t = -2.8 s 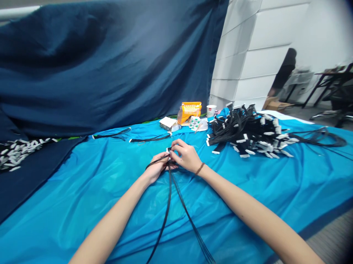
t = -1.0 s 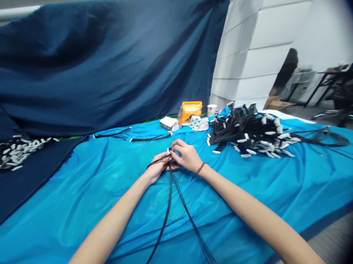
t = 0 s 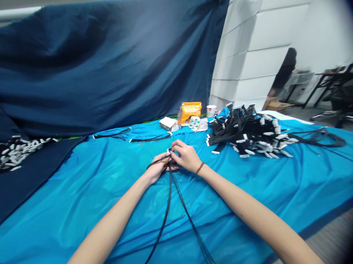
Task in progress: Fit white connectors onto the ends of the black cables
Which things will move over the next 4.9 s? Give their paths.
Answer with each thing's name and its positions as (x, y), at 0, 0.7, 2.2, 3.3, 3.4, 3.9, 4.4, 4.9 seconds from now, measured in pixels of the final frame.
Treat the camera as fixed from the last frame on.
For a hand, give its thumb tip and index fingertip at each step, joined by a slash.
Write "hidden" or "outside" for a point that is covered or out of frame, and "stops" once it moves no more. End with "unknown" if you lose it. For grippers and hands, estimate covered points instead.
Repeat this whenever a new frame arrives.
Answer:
left hand: (173, 156)/(174, 155) (173, 156)/(174, 155) (169, 155)/(170, 152) (169, 154)/(170, 154) (169, 154)/(170, 154) (170, 154)/(171, 154) (170, 154)/(172, 155) (165, 151)/(165, 150)
right hand: (172, 152)/(172, 155) (172, 152)/(172, 154) (172, 151)/(170, 151) (173, 150)/(171, 152) (173, 150)/(171, 152) (174, 151)/(172, 152) (172, 152)/(171, 153) (169, 155)/(165, 149)

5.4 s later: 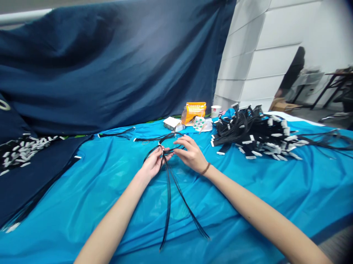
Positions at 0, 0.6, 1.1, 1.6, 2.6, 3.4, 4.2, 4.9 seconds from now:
black multi-wire cable with white connector: (165, 156) (166, 157) (165, 158) (166, 159) (165, 159) (168, 158) (169, 159) (171, 161)
left hand: (163, 150)/(163, 148) (166, 152)/(166, 149) (163, 150)/(164, 149) (163, 151)/(165, 150) (166, 149)/(167, 150) (169, 149)/(171, 152) (171, 150)/(174, 153) (176, 156)/(177, 157)
right hand: (176, 154)/(173, 154) (177, 153)/(174, 154) (172, 163)/(166, 162) (171, 161)/(168, 162) (186, 140)/(183, 138) (179, 149)/(177, 151) (178, 150)/(176, 151) (176, 154)/(175, 156)

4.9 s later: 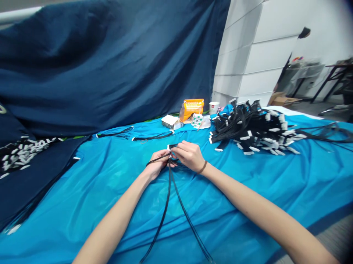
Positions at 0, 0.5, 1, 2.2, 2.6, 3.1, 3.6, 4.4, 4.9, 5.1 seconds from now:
black multi-wire cable with white connector: (169, 159) (164, 157) (165, 159) (166, 158) (166, 158) (167, 158) (169, 159) (168, 158) (161, 156) (162, 156)
left hand: (173, 154)/(175, 155) (167, 150)/(166, 148) (166, 150)/(166, 150) (167, 150)/(169, 152) (166, 147)/(170, 150) (168, 147)/(170, 150) (170, 150)/(173, 152) (170, 150)/(173, 152) (161, 149)/(160, 147) (161, 149)/(161, 147)
right hand: (174, 152)/(173, 154) (169, 159)/(165, 155) (167, 161)/(166, 163) (179, 141)/(177, 142) (175, 147)/(177, 152) (175, 147)/(177, 152) (173, 149)/(174, 153) (172, 150)/(172, 152) (168, 164)/(164, 164) (168, 163)/(164, 161)

